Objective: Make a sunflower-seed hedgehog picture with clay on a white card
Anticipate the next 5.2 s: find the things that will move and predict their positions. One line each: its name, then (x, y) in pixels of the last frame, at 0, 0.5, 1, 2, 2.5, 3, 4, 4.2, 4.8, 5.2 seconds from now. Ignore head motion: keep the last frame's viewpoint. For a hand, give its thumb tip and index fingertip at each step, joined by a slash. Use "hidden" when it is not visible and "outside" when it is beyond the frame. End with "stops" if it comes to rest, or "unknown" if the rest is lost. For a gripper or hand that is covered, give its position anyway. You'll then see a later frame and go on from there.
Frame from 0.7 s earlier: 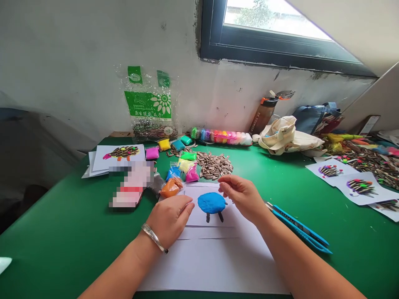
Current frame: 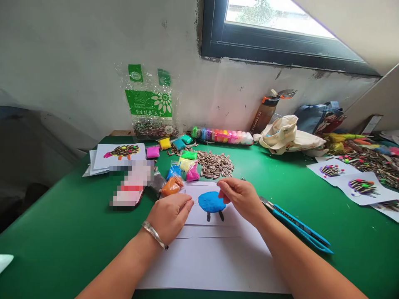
left hand: (191, 201)/(195, 202) (190, 198)/(194, 201) (184, 192)/(187, 192) (135, 193)/(145, 184) (175, 193)/(185, 187) (198, 215)/(204, 211) (205, 201)/(204, 209) (206, 202)/(204, 209) (203, 197)/(204, 210) (207, 204)/(204, 212)
right hand: (220, 183)/(217, 192) (217, 191)/(211, 194) (211, 196)/(210, 201) (213, 196)/(207, 197) (214, 192)/(208, 189) (217, 185)/(219, 193) (204, 203)/(195, 206) (202, 203)/(196, 205) (204, 202)/(200, 205) (202, 205)/(197, 204)

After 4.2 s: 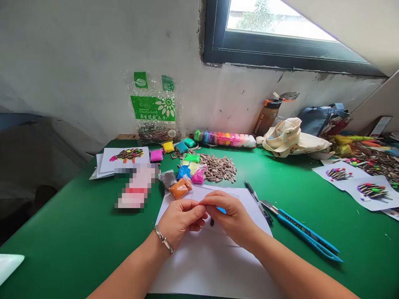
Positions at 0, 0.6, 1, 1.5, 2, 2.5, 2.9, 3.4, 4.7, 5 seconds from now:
white card with blue clay body: (216, 213) (216, 213) (216, 213) (216, 213) (217, 213) (218, 219) stops
small orange clay piece: hidden hidden (205, 207) hidden hidden hidden hidden hidden (205, 217) (206, 216)
left hand: (209, 206)/(207, 213) (206, 201)/(208, 214) (210, 207)/(208, 216) (209, 204)/(209, 218) (196, 213)/(199, 200) (196, 213)/(197, 210) (197, 222)/(199, 212) (199, 224)/(203, 225) (199, 228)/(208, 219) (200, 228)/(208, 217)
right hand: (205, 207)/(200, 209) (208, 206)/(204, 209) (205, 208)/(200, 208) (205, 210)/(202, 214) (221, 190)/(218, 192) (214, 197)/(210, 197) (209, 207)/(204, 214) (205, 215)/(207, 222) (223, 222)/(208, 220) (219, 222)/(208, 219)

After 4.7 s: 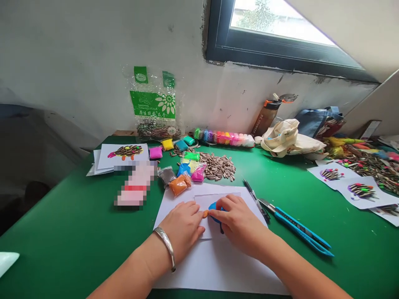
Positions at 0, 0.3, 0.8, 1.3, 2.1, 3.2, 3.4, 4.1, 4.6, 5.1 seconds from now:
left hand: (199, 225)/(208, 216) (200, 225)/(208, 214) (201, 227)/(207, 213) (201, 228)/(207, 211) (201, 227)/(206, 213) (202, 231)/(209, 212) (202, 231)/(209, 214) (201, 236)/(209, 213) (198, 239)/(212, 212) (199, 244)/(212, 212)
right hand: (223, 219)/(207, 217) (219, 219)/(208, 216) (216, 217)/(208, 216) (215, 216)/(208, 214) (216, 223)/(207, 218) (222, 220)/(211, 218) (218, 223)/(212, 220) (235, 211)/(223, 212) (237, 207)/(222, 204) (237, 203)/(225, 203)

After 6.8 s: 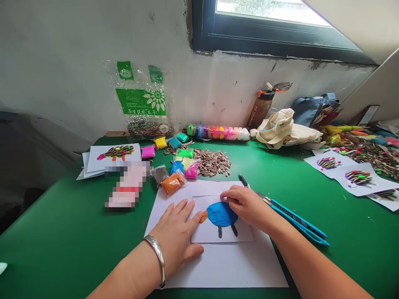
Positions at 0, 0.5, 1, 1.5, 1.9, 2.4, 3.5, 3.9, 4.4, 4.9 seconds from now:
white card with blue clay body: (221, 218) (221, 218) (215, 212) (215, 212) (215, 211) (213, 211) stops
small orange clay piece: (203, 217) (198, 213) stops
left hand: (196, 245)/(205, 214) (196, 240)/(199, 207) (193, 225)/(197, 202) (188, 221)/(196, 206) (191, 223)/(196, 205) (190, 225)/(196, 207) stops
right hand: (229, 198)/(220, 202) (229, 198)/(220, 200) (240, 188)/(232, 188) (241, 187)/(236, 193) (240, 200)/(234, 203) (236, 196)/(236, 202) (201, 200)/(199, 207) (201, 199)/(199, 205) (202, 202)/(199, 209) (202, 203)/(200, 210)

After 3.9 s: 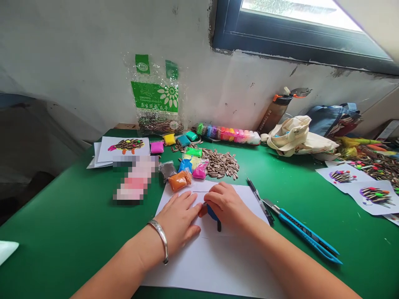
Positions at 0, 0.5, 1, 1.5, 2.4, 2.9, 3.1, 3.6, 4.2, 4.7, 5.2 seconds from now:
left hand: (196, 226)/(204, 210) (195, 226)/(203, 208) (196, 226)/(203, 208) (196, 226)/(203, 209) (194, 227)/(202, 208) (194, 226)/(203, 207) (194, 226)/(203, 207) (194, 226)/(203, 206) (192, 225)/(198, 215) stops
right hand: (209, 200)/(206, 206) (209, 203)/(206, 210) (210, 204)/(207, 211) (212, 202)/(208, 208) (214, 202)/(208, 207) (215, 202)/(209, 206) (214, 202)/(209, 205) (214, 202)/(209, 206) (203, 208)/(201, 217) (203, 211)/(202, 218) (203, 207)/(203, 216)

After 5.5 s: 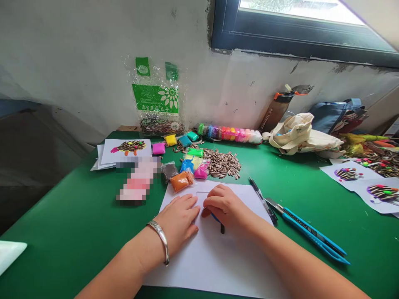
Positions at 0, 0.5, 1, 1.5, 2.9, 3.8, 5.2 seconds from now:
left hand: (194, 225)/(201, 216) (194, 225)/(200, 215) (194, 225)/(201, 215) (194, 226)/(201, 216) (197, 226)/(204, 222) (197, 228)/(201, 224) (198, 230)/(205, 220)
right hand: (207, 207)/(206, 216) (207, 209)/(205, 218) (208, 209)/(206, 216) (213, 207)/(210, 216) (213, 213)/(209, 218) (211, 215)/(205, 219) (221, 196)/(216, 200)

